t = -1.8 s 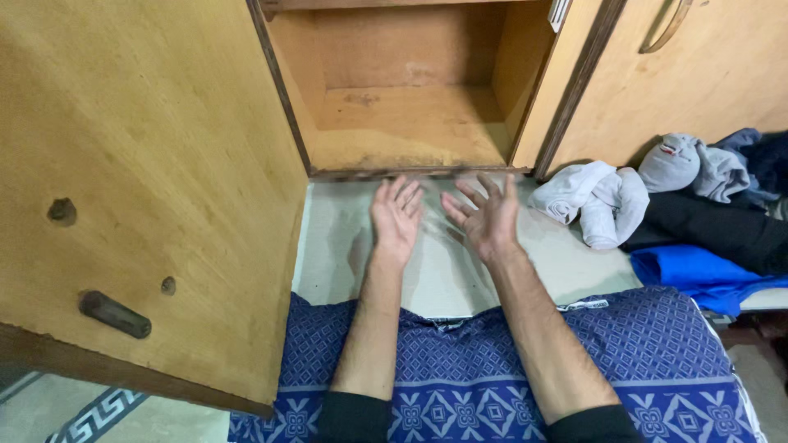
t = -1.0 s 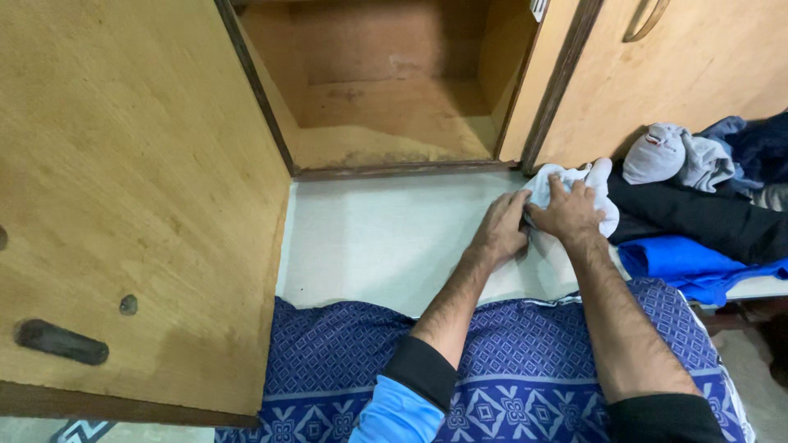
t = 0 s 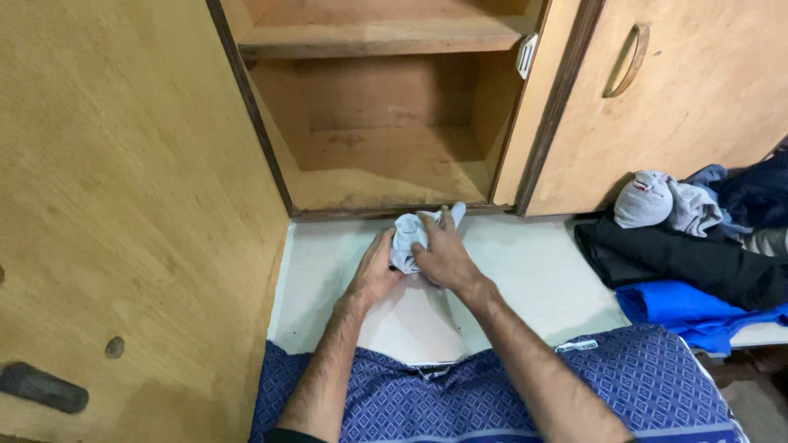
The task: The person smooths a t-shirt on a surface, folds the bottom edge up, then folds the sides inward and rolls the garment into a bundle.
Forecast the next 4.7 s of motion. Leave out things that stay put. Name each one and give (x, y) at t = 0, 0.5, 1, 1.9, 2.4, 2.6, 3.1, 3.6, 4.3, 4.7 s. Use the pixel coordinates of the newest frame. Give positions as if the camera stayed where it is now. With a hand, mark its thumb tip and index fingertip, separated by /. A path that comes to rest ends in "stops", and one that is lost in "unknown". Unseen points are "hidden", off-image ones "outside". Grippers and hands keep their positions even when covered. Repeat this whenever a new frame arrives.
left hand: (408, 267)/(397, 226) (401, 264)/(397, 234) (393, 258)/(394, 232) (396, 275)/(388, 232) (394, 267)/(382, 228) (384, 261)/(372, 223) (383, 264)/(370, 220) (380, 255)/(371, 219) (378, 249)/(366, 234) (396, 256)/(378, 224)
right hand: (413, 246)/(423, 209) (432, 276)/(458, 223) (438, 278)/(457, 223) (456, 275)/(471, 220) (459, 264)/(467, 220) (464, 264)/(468, 223) (457, 266)/(463, 225) (463, 258)/(462, 228) (468, 252)/(457, 220) (457, 244)/(451, 221)

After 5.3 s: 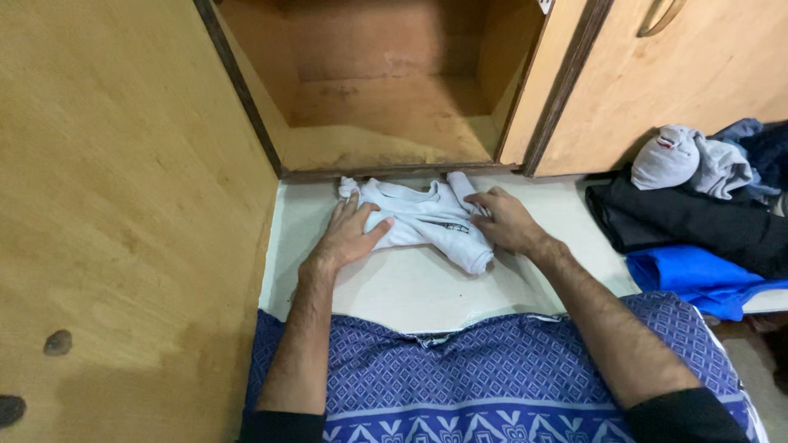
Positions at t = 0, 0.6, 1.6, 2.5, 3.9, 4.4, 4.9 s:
white Nike t-shirt: (421, 221) (415, 228) (415, 173) (419, 175) (418, 186) (416, 191) (417, 204)
left hand: (384, 225)/(375, 210) (344, 203)/(330, 182) (352, 154)/(346, 134) (371, 199)/(364, 175) (372, 233)/(363, 215) (369, 238)/(368, 210) (372, 265)/(368, 249)
right hand: (472, 221)/(465, 198) (468, 204)/(459, 193) (473, 151)/(469, 129) (488, 192)/(482, 177) (474, 234)/(468, 213) (473, 233)/(470, 204) (484, 264)/(471, 251)

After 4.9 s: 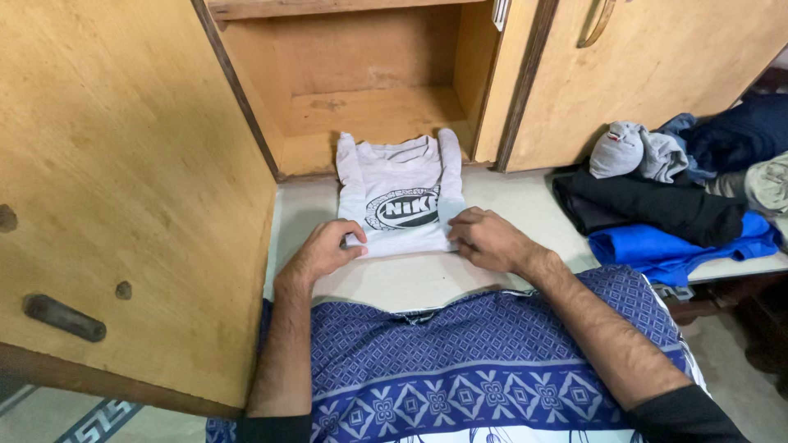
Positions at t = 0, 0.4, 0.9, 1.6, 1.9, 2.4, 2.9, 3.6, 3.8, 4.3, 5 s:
white Nike t-shirt: (401, 199) (399, 196) (403, 198) (400, 199) (400, 200) (399, 201) (401, 209) (403, 218) (402, 220) (401, 224) (403, 232)
left hand: (364, 255)/(360, 242) (366, 247)/(364, 223) (363, 244)/(361, 223) (356, 245)/(359, 224) (354, 246)/(357, 225) (362, 258)/(357, 240) (355, 281)/(365, 257) (363, 285)/(365, 263) (369, 287)/(369, 270) (363, 311)/(365, 291) (360, 335)/(359, 314)
right hand: (463, 249)/(452, 238) (465, 239)/(453, 220) (469, 233)/(456, 221) (458, 237)/(452, 215) (466, 241)/(458, 208) (463, 244)/(457, 222) (466, 267)/(458, 247) (463, 267)/(452, 248) (460, 276)/(449, 259) (467, 280)/(460, 266) (482, 300)/(472, 283)

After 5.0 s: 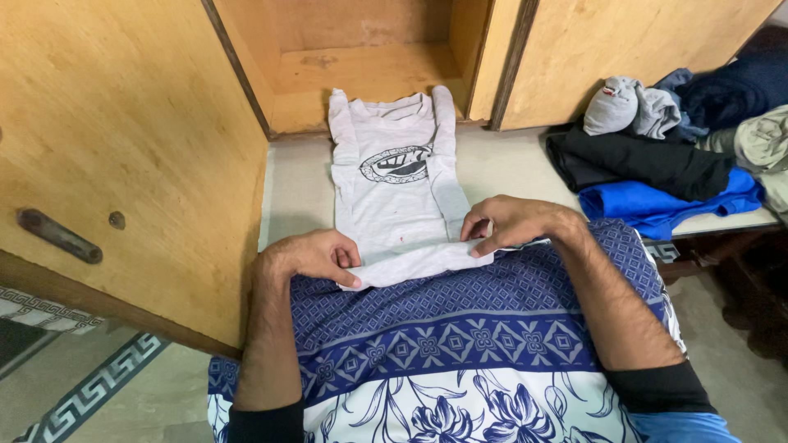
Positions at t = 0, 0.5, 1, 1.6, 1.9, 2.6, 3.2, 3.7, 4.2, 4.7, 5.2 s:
white Nike t-shirt: (399, 190) (400, 200) (403, 199) (394, 163) (391, 162) (392, 171) (393, 176) (392, 181) (395, 186) stops
left hand: (355, 290)/(354, 271) (354, 302)/(360, 276) (363, 247)/(359, 228) (351, 188)/(342, 172) (351, 217)/(340, 212) (356, 246)/(348, 230) (355, 265)/(350, 239) (362, 267)/(350, 262) (363, 266)/(351, 268) (339, 216)/(327, 212) (325, 226)/(310, 230)
right hand: (476, 256)/(466, 241) (480, 271)/(468, 260) (461, 228)/(455, 218) (440, 182)/(436, 158) (458, 207)/(454, 194) (468, 234)/(463, 215) (466, 224)/(459, 218) (469, 241)/(465, 234) (463, 247)/(452, 240) (446, 234)/(438, 218) (448, 226)/(450, 217)

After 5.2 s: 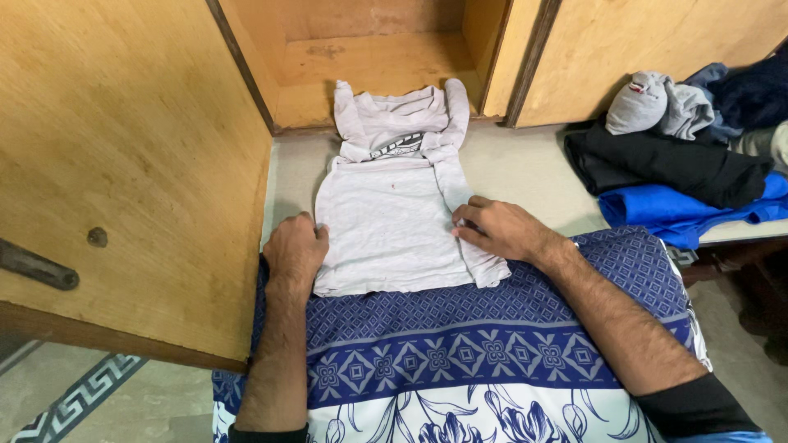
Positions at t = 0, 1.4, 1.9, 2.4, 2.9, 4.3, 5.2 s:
left hand: (327, 229)/(311, 234) (335, 232)/(324, 217) (311, 232)/(303, 232) (320, 238)/(304, 239) (297, 251)/(305, 229) (318, 229)/(318, 208) (320, 236)/(322, 212)
right hand: (458, 233)/(459, 222) (508, 214)/(500, 201) (525, 232)/(496, 213) (552, 212)/(552, 202) (567, 213)/(554, 195) (492, 221)/(471, 208) (494, 217)/(478, 200)

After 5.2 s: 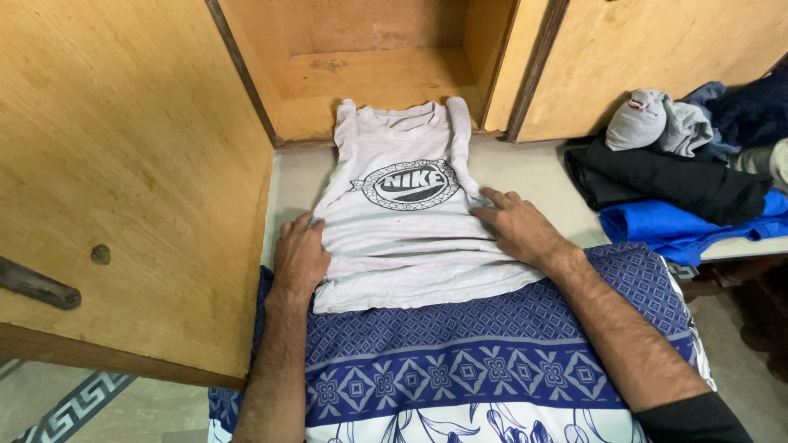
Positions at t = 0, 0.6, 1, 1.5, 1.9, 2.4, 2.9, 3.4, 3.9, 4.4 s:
white Nike t-shirt: (405, 217) (405, 219) (401, 224) (398, 231) (399, 233) (402, 235) (403, 236) (402, 235) (407, 235) (419, 232)
left hand: (319, 245)/(321, 221) (308, 234)/(289, 235) (323, 247)/(325, 235) (346, 248)/(352, 226) (344, 249)/(346, 235) (353, 250)/(345, 223) (350, 253)/(368, 239) (350, 253)/(368, 237) (350, 253)/(367, 240) (374, 263)/(400, 247)
right hand: (492, 228)/(476, 212) (505, 223)/(520, 225) (491, 229)/(473, 213) (474, 228)/(467, 210) (488, 216)/(505, 207) (519, 203)/(499, 185) (526, 208)/(539, 201) (498, 212)/(500, 193) (523, 205)/(559, 186) (441, 236)/(439, 218)

